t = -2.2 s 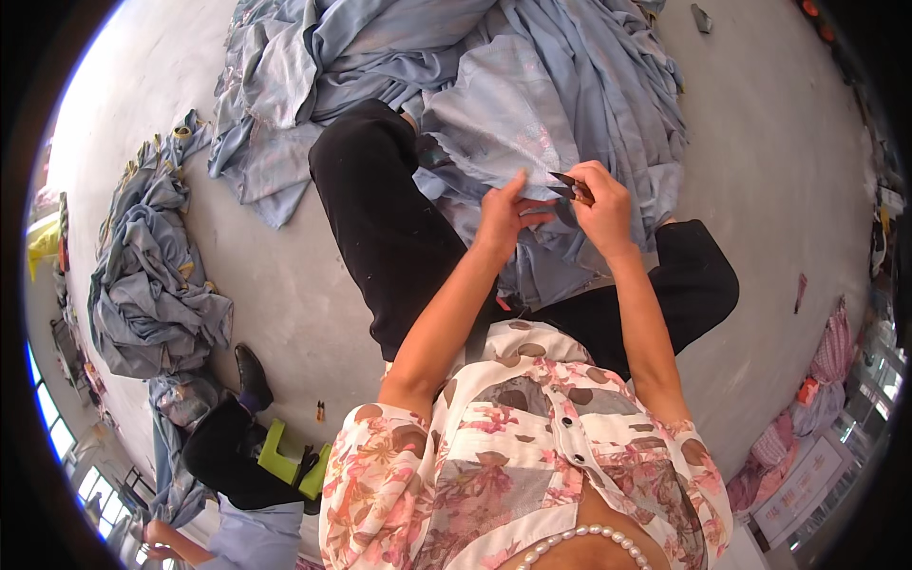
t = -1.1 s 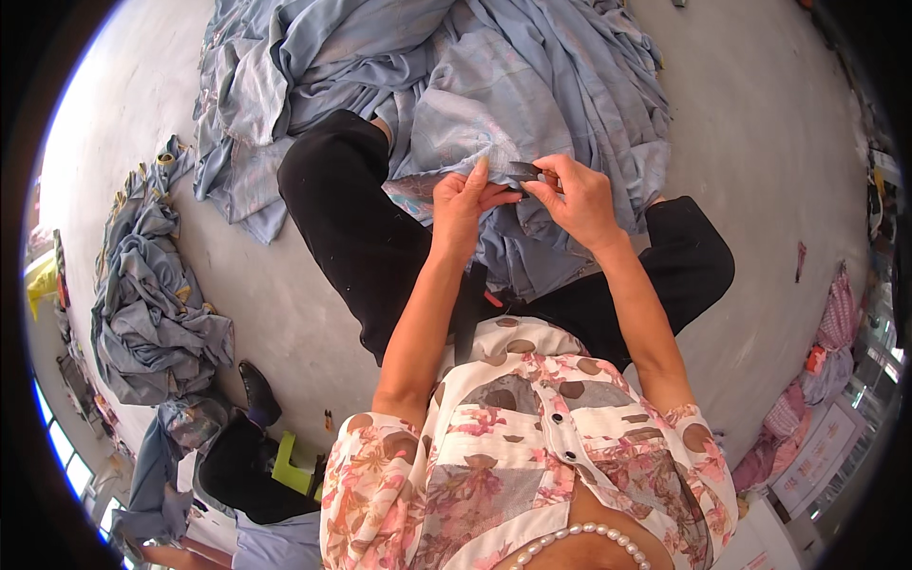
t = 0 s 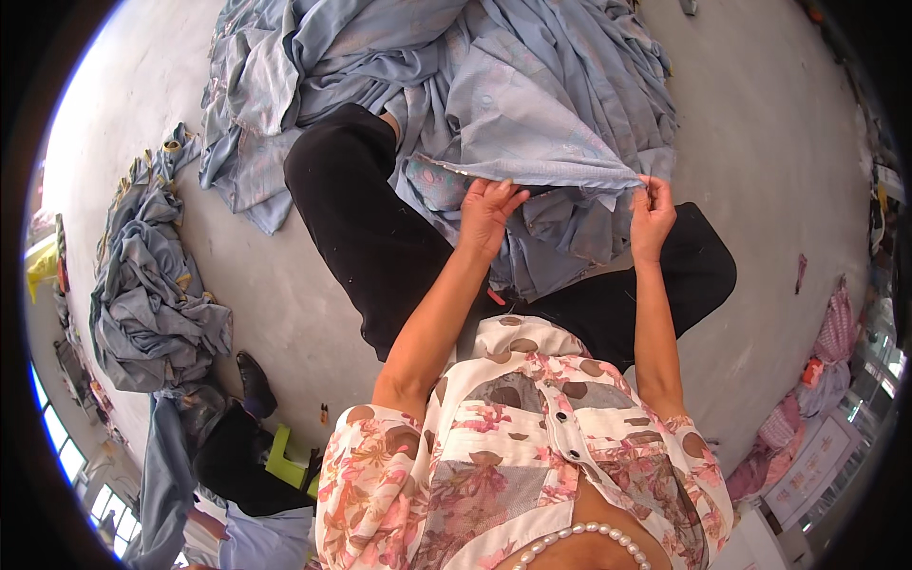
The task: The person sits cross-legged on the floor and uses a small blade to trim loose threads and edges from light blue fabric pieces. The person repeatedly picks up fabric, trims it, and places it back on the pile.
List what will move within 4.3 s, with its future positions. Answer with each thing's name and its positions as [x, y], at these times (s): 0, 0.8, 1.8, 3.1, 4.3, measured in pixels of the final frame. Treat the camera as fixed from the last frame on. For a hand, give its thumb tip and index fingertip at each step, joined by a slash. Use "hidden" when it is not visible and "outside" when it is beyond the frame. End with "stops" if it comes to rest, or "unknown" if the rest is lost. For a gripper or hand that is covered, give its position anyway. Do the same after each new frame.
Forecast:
small black thread snips: [646, 191] hidden hidden [578, 215] [641, 154]
light blue fabric piece: [520, 125] [561, 131] hidden hidden hidden
light blue fabric piece with sequined layer: hidden hidden [512, 162] [492, 164] [553, 172]
left hand: [506, 182]/[502, 164] [589, 198]/[594, 192] [463, 146]/[460, 136] [449, 155]/[462, 145] [544, 202]/[555, 173]
right hand: [635, 184]/[638, 179] [587, 280]/[586, 278] [550, 198]/[562, 193] [563, 206]/[559, 213] [616, 152]/[602, 163]

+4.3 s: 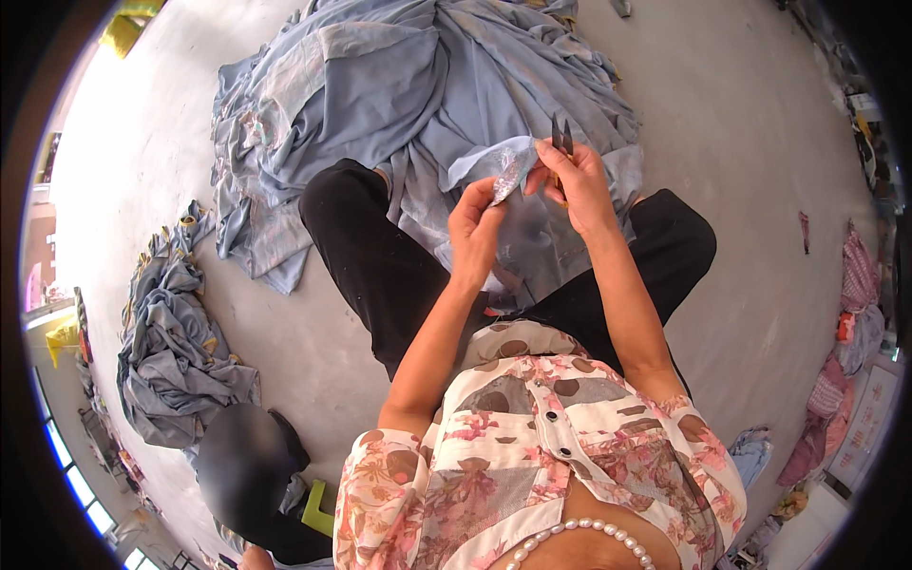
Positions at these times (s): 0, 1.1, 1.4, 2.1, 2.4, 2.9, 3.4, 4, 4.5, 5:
small black thread snips: [563, 140] [734, 101] [724, 71] [569, 127] [500, 162] [522, 244] [570, 226] [554, 217] [568, 233] [551, 220]
light blue fabric piece with sequined layer: [499, 178] [533, 106] [534, 124] [511, 135] [475, 141] [485, 146] [495, 143] stops
left hand: [500, 207]/[504, 180] [360, 128]/[373, 127] [398, 166]/[410, 159] [457, 205]/[462, 189] [430, 184]/[436, 180] [482, 203]/[490, 200] [501, 207]/[506, 200] [507, 207]/[514, 201] [505, 198]/[509, 192] [520, 215]/[525, 216]
right hand: [541, 145]/[534, 158] [706, 90]/[712, 94] [694, 60]/[702, 68] outside [486, 169]/[491, 160] [535, 237]/[529, 229] [560, 226]/[569, 220] [544, 220]/[559, 214] [560, 241]/[574, 232] [544, 224]/[556, 223]

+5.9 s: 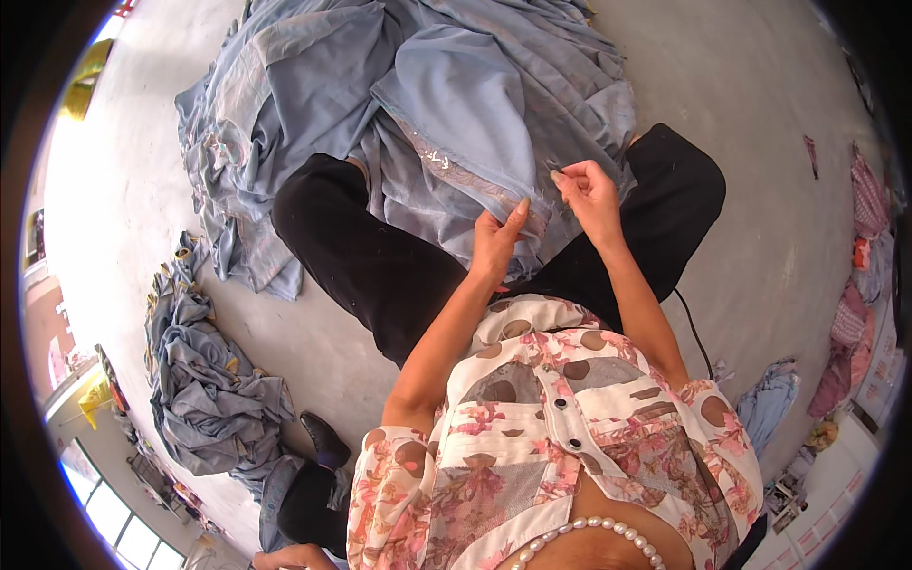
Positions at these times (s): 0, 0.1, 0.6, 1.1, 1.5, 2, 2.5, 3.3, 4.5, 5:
small black thread snips: [559, 174] [559, 188] [569, 183] [570, 224] [562, 206] [554, 192] [554, 189] [544, 191] [556, 205] [552, 201]
light blue fabric piece with sequined layer: [463, 121] [463, 121] [463, 121] [476, 138] [466, 133] [467, 131] [467, 131] [471, 131] [473, 138] [474, 140]
left hand: [525, 202]/[530, 203] [523, 202]/[528, 204] [520, 202]/[526, 203] [508, 195]/[506, 184] [510, 200]/[506, 183] [512, 199]/[507, 182] [523, 203]/[513, 188] [533, 208]/[522, 189] [506, 204]/[511, 184] [506, 197]/[503, 182]
right hand: [556, 173]/[563, 180] [557, 189]/[565, 194] [559, 185]/[566, 183] [558, 230]/[566, 222] [550, 209]/[557, 202] [548, 197]/[558, 193] [545, 195]/[556, 188] [542, 198]/[549, 193] [544, 210]/[550, 207] [544, 208]/[555, 196]

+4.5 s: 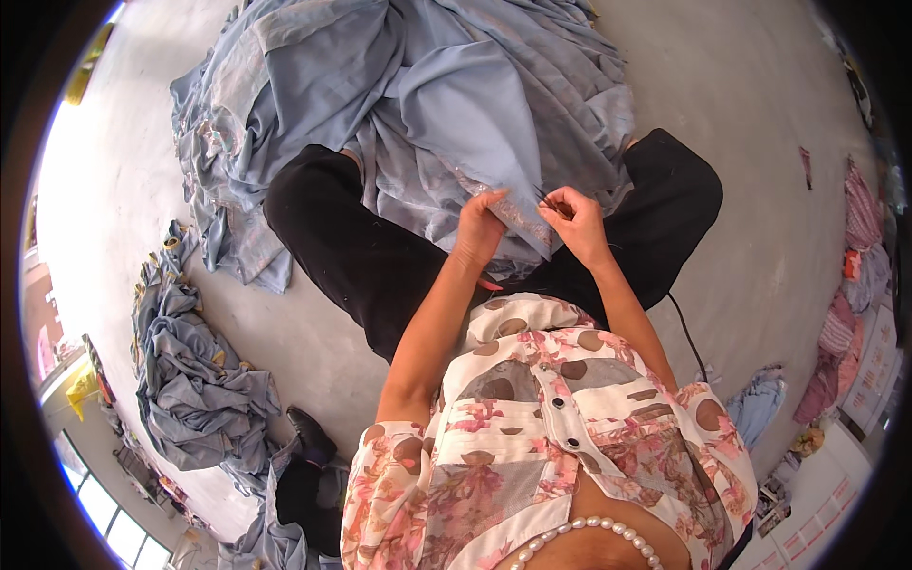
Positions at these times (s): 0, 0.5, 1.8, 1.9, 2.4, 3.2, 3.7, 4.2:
small black thread snips: [554, 205] [550, 201] [555, 200] [553, 200] [543, 198] [538, 191] [544, 194] [536, 194]
left hand: [504, 202]/[509, 182] [504, 195]/[501, 179] [488, 187]/[492, 177] [489, 188]/[493, 179] [488, 182]/[495, 181] [508, 191]/[519, 194] [523, 212]/[523, 204] [518, 217]/[526, 209]
right hand: [542, 209]/[548, 206] [542, 207]/[554, 196] [544, 208]/[546, 196] stops

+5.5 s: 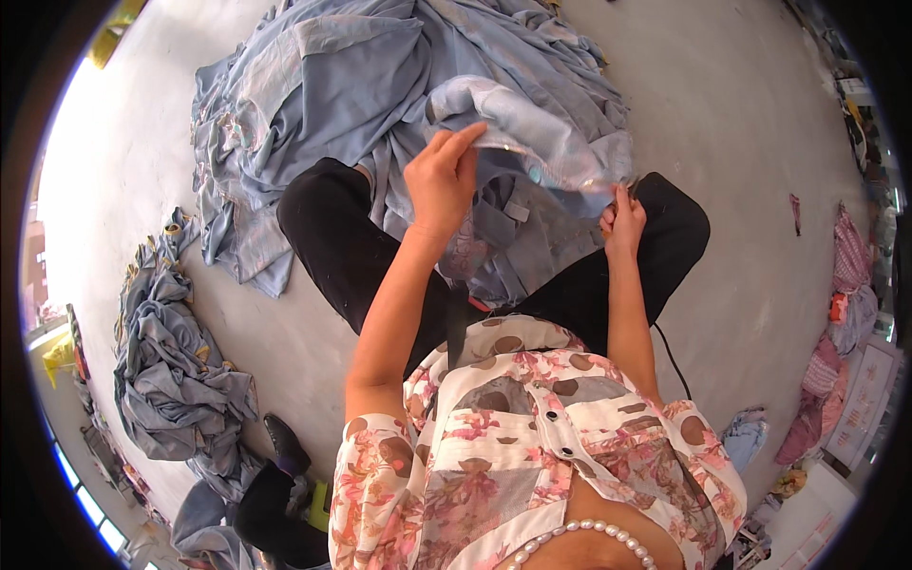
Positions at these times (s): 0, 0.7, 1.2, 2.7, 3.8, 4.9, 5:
small black thread snips: [628, 188] [638, 182] [578, 203] [549, 199] [573, 191] [545, 201] [547, 202]
light blue fabric piece with sequined layer: [527, 142] [523, 158] [488, 161] [495, 161] stops
left hand: [470, 150]/[482, 128] [433, 194]/[440, 182] [438, 189]/[473, 179] [493, 187]/[492, 163] [516, 191]/[513, 175] [536, 213]/[530, 192] [531, 205]/[533, 192]
right hand: [618, 185]/[616, 189] [627, 173]/[626, 171] [574, 201]/[574, 192] [545, 206]/[556, 198] [566, 193]/[573, 190] [541, 203]/[554, 202] [540, 204]/[553, 205]

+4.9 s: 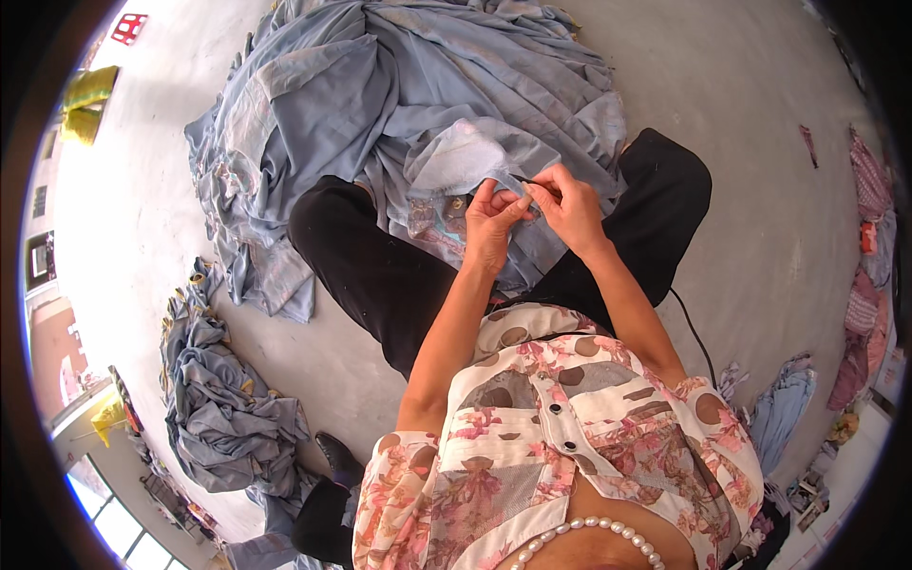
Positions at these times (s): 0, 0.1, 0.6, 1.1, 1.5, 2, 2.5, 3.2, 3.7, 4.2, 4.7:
small black thread snips: [532, 185] [534, 186] [550, 179] [549, 185] [532, 185] [543, 182] [549, 176] [553, 182] [535, 189] [542, 193] [559, 182]
left hand: [524, 200]/[515, 180] [516, 193]/[517, 179] [493, 182]/[503, 181] [496, 185]/[505, 187] [505, 188]/[514, 190] [502, 187]/[510, 190] [505, 190]/[512, 192] [512, 197]/[514, 196] [517, 204]/[514, 198] [512, 207]/[512, 200] [517, 211]/[520, 202]
right hand: [527, 188]/[541, 185] [527, 190]/[541, 188] [547, 189]/[557, 181] [540, 188]/[551, 184] [530, 194]/[544, 187] [542, 192]/[551, 188] [548, 183]/[556, 184] [550, 184]/[555, 183] [534, 194]/[542, 191] [540, 199]/[545, 198] [548, 181]/[553, 169]

